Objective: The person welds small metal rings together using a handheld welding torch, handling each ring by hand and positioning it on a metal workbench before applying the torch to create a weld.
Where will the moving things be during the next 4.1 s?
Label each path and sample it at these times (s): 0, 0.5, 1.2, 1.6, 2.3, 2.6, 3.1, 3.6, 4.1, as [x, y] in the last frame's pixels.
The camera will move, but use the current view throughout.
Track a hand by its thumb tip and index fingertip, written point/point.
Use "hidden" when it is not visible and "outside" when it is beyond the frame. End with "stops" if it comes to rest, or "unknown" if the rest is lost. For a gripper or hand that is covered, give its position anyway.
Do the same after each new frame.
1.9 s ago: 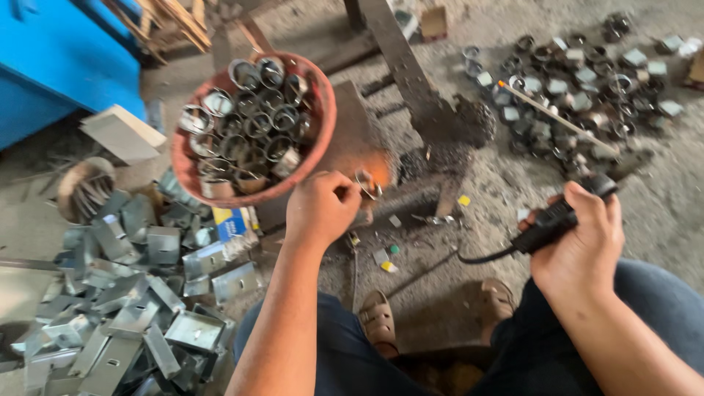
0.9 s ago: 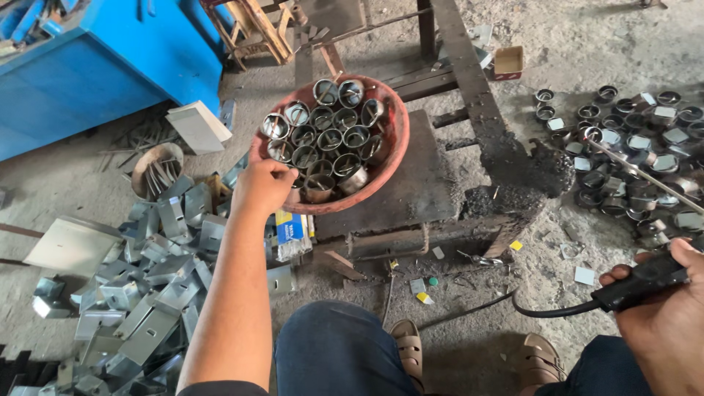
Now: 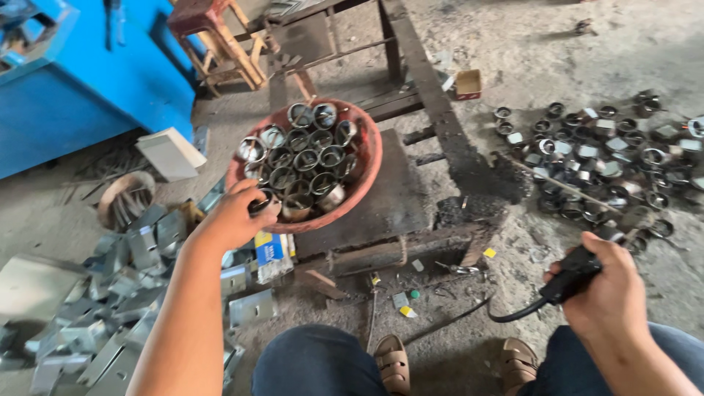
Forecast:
black welding electrode holder with rod: [579, 268] [568, 270] [569, 270] [519, 211] [521, 229] [520, 230] [516, 230] [518, 229] [531, 221]
small metal ring with pin: [262, 205] [400, 213] [406, 204] [402, 196] [402, 190] stops
left hand: [276, 222]/[266, 204] [415, 224]/[398, 205] [393, 209]/[385, 207] [390, 208]/[385, 206] [380, 205]/[378, 204] [380, 205]/[380, 193] stops
right hand: [591, 237]/[589, 239] [570, 241]/[575, 243] [561, 248]/[567, 247] [488, 216]/[519, 210] [503, 245]/[522, 229] [504, 246]/[521, 229] [501, 246]/[522, 231] [501, 246]/[518, 222] [508, 233]/[528, 216]

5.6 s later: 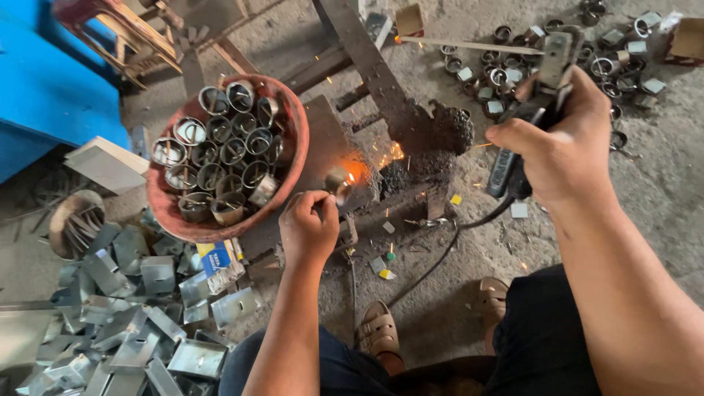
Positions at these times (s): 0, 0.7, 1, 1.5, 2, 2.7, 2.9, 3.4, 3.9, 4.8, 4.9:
black welding electrode holder with rod: [532, 119] [566, 107] [535, 108] [524, 116] [468, 155] [457, 184] [455, 183] [450, 190] [451, 187] stops
small metal ring with pin: [339, 184] [557, 39] hidden hidden hidden hidden hidden hidden hidden hidden hidden
small metal ring with pin: [229, 208] [235, 211] [237, 212] [226, 211] [333, 183] [339, 174] stops
left hand: [328, 199]/[328, 199] [260, 163]/[242, 151] [232, 200]/[227, 194] [215, 204]/[212, 205] [318, 202]/[312, 194] [321, 195]/[318, 183] stops
right hand: [500, 129]/[531, 106] [537, 110]/[571, 88] [491, 117]/[528, 98] [484, 126]/[514, 107] [450, 175]/[465, 145] [441, 208]/[453, 179] [440, 209]/[456, 183] [435, 214]/[444, 179] [436, 210]/[451, 187] [432, 209]/[446, 185] [433, 210]/[446, 176]

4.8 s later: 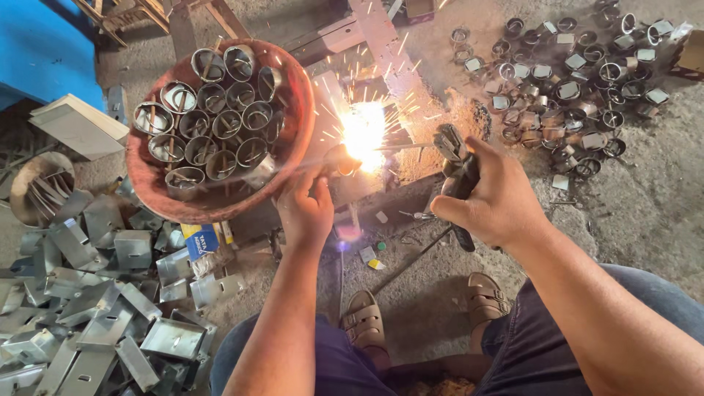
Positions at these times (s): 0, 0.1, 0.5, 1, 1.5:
black welding electrode holder with rod: [459, 179] [459, 178] [463, 167] [541, 156] [574, 132]
small metal ring with pin: [341, 161] [340, 160] [332, 155] [352, 217] [575, 57]
left hand: [322, 179]/[325, 167] [320, 177]/[323, 167] [317, 172]/[313, 163] [335, 196]/[329, 197] [290, 126]/[270, 125]
right hand: [439, 203]/[456, 179] [440, 204]/[456, 170] [442, 187]/[450, 146] [564, 115]/[550, 122] [620, 108]/[593, 123]

